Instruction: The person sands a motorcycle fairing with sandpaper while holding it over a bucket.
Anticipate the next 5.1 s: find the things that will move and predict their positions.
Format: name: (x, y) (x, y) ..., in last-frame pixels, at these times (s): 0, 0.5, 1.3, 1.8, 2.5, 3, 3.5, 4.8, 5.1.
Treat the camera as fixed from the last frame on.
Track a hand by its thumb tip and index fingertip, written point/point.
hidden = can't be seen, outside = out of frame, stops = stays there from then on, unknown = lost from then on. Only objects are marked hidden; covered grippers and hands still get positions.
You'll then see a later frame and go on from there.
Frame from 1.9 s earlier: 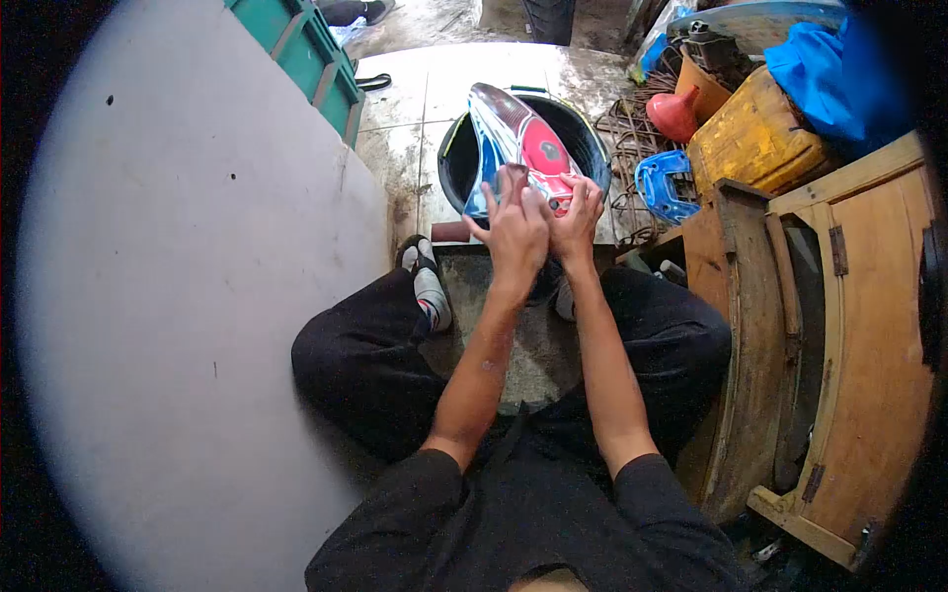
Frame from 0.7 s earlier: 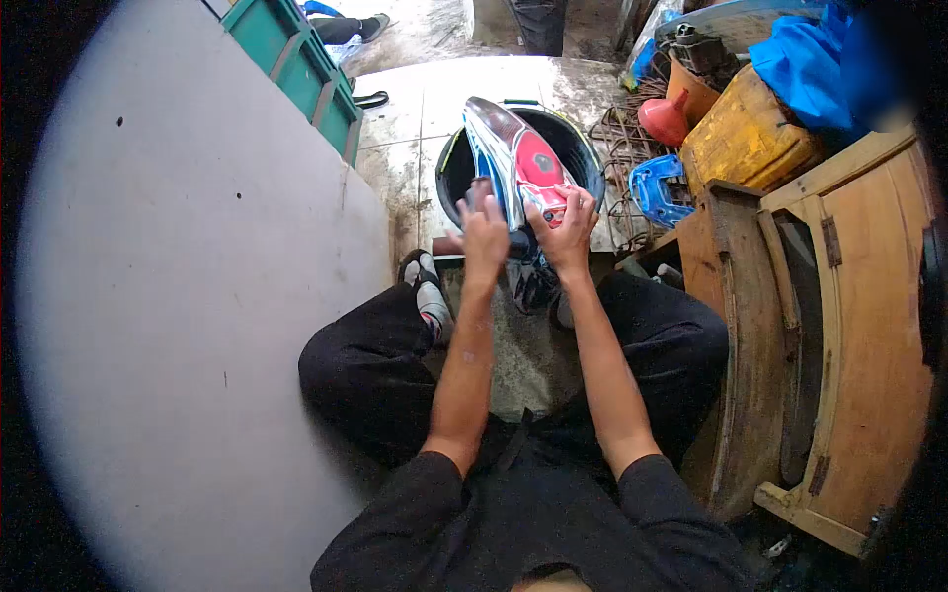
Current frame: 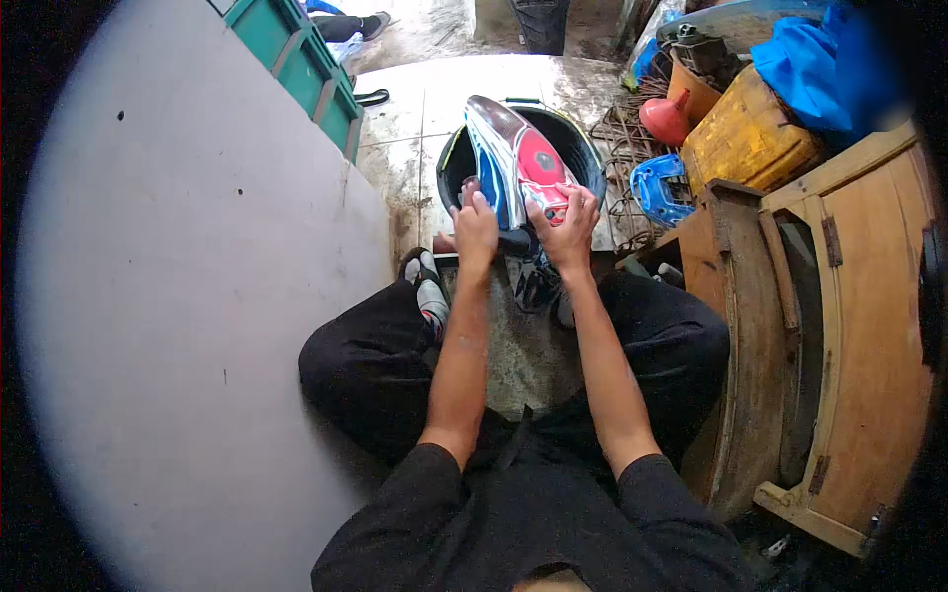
small folded brown sandpaper: (471, 188) (480, 187) (477, 174) (482, 183) (477, 166) (475, 161) (482, 178) (484, 159) (484, 155)
left hand: (478, 192)/(475, 183) (489, 190)/(482, 178) (486, 178)/(478, 174) (483, 192)/(476, 184) (487, 173)/(482, 160) (480, 170)/(477, 163) (485, 179)/(483, 177) (486, 162)/(481, 152) (492, 165)/(484, 149)

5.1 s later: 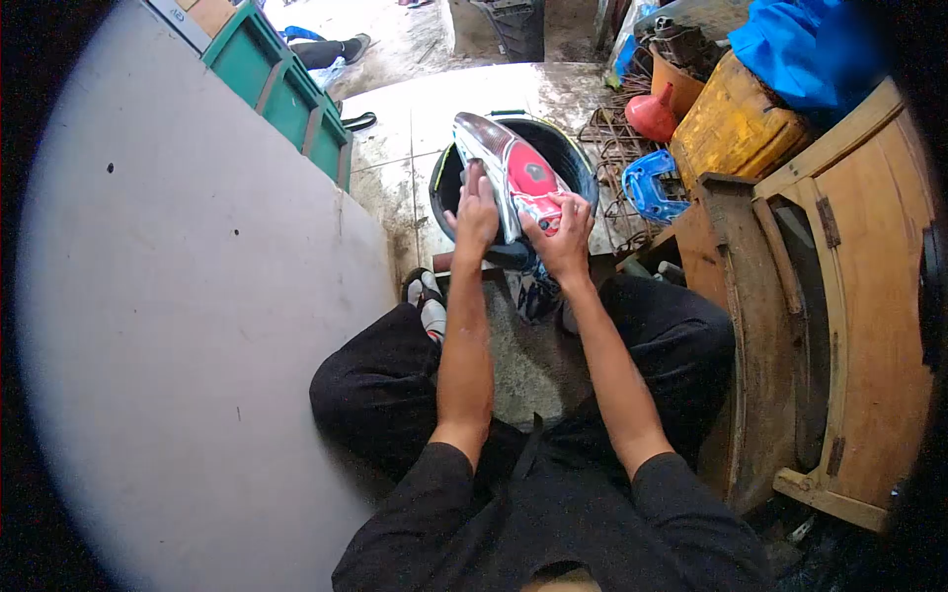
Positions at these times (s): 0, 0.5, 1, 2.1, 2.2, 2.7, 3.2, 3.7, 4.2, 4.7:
small folded brown sandpaper: (474, 172) (482, 183) (464, 157) (483, 219) (479, 202) (481, 219) (462, 137) (479, 201) (478, 186) (460, 146)
left hand: (482, 181)/(474, 166) (473, 183)/(485, 178) (469, 160)/(460, 160) (484, 225)/(481, 209) (483, 207)/(478, 191) (486, 227)/(483, 208) (465, 138)/(458, 142) (481, 206)/(480, 191) (484, 189)/(479, 177) (465, 143)/(460, 151)

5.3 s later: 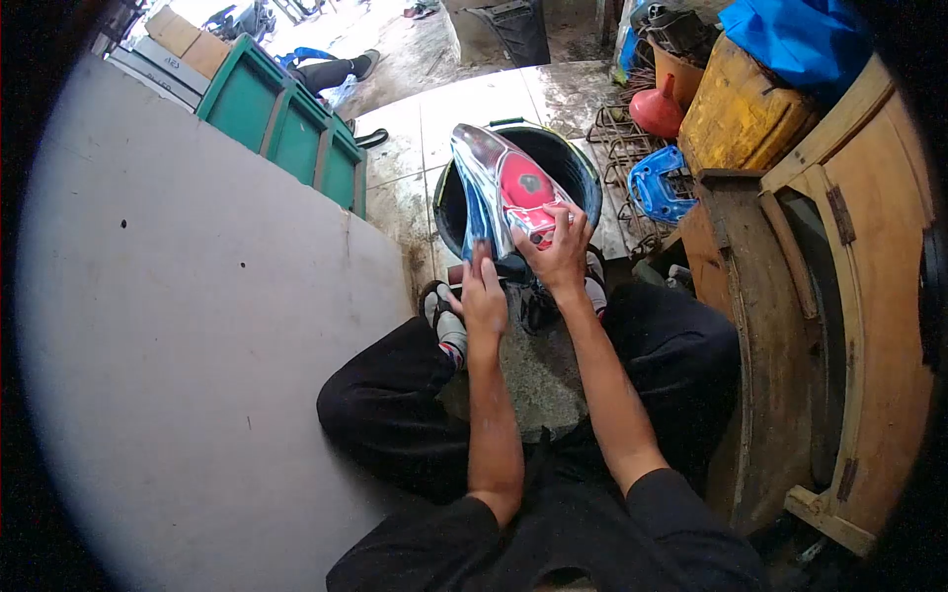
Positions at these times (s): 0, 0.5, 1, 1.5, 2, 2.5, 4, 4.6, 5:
small folded brown sandpaper: (481, 252) (467, 175) (463, 185) (482, 251) (460, 145) (494, 248) (484, 186) (482, 184) (471, 175)
left hand: (485, 261)/(481, 243) (469, 178)/(469, 170) (469, 187)/(466, 177) (486, 261)/(482, 243) (458, 146)/(456, 147) (502, 258)/(492, 236) (497, 194)/(485, 186) (497, 193)/(485, 186) (485, 184)/(476, 181)

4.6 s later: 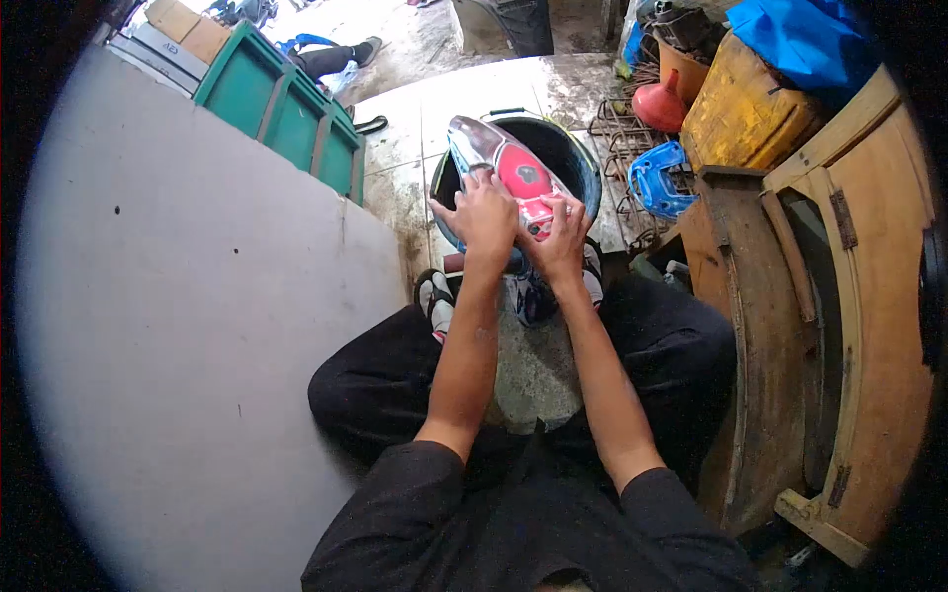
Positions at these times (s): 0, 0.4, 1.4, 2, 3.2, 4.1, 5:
small folded brown sandpaper: (480, 173) (469, 164) (482, 172) (466, 159) (469, 161) (456, 137) (457, 135)
left hand: (494, 182)/(483, 175) (483, 173)/(474, 169) (496, 179)/(485, 172) (473, 162)/(469, 164) (483, 167)/(476, 166) (463, 137)/(457, 148) (465, 136)/(457, 140)

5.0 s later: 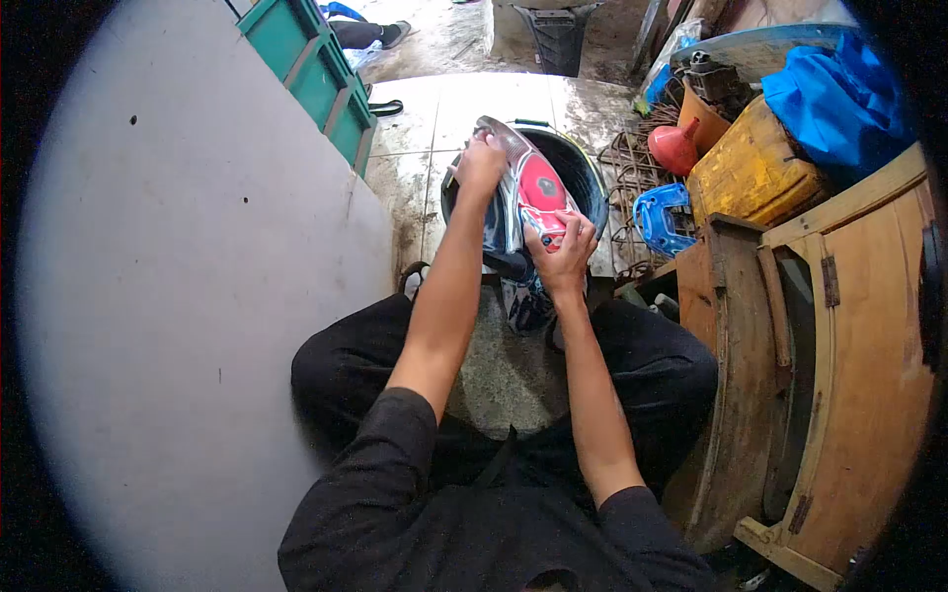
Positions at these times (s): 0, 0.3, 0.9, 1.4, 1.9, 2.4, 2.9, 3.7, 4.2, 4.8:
small folded brown sandpaper: (483, 135) (489, 159) (484, 140) (478, 142) (480, 143) (481, 148) (499, 155) (490, 156) (479, 143) (492, 153)
left hand: (492, 137)/(480, 140) (499, 165)/(488, 163) (491, 144)/(484, 144) (485, 148)/(481, 149) (488, 163)/(482, 152) (491, 155)/(484, 148) (503, 162)/(500, 160) (500, 163)/(496, 168) (490, 148)/(487, 147) (503, 160)/(498, 155)

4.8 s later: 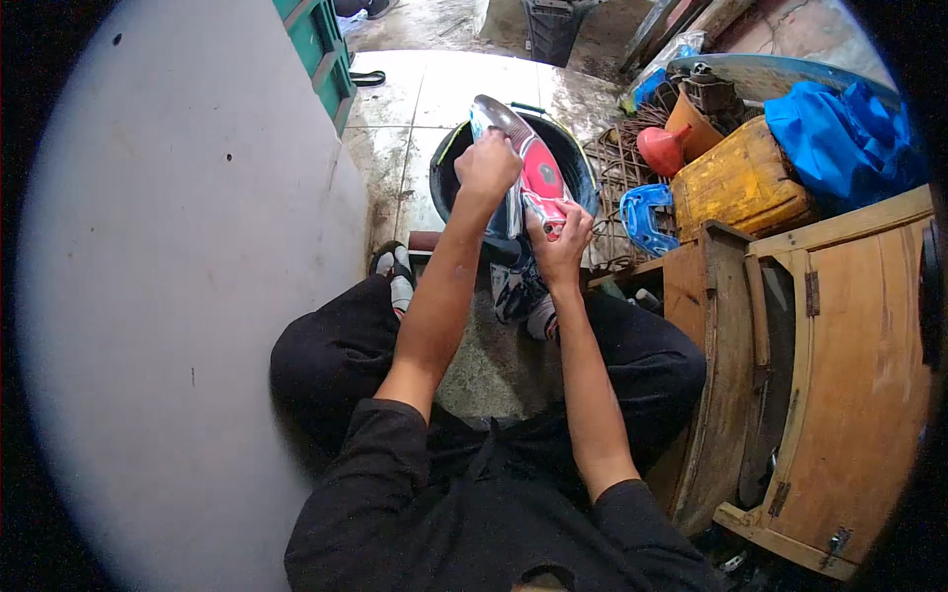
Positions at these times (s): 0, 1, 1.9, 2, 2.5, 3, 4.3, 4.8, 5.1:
small folded brown sandpaper: (495, 133) (494, 136) (488, 134) (492, 148) (503, 138) (504, 150) (508, 157) (509, 153) (499, 147)
left hand: (507, 142)/(500, 136) (504, 145)/(492, 140) (496, 141)/(483, 134) (498, 157)/(491, 149) (512, 150)/(499, 136) (514, 166)/(502, 149) (524, 170)/(510, 159) (527, 175)/(514, 159) (515, 159)/(500, 152)
right hand: (525, 217)/(560, 204) (525, 218)/(562, 203) (579, 225)/(585, 225) (550, 210)/(583, 208) (523, 215)/(567, 203) (522, 215)/(567, 201) stops

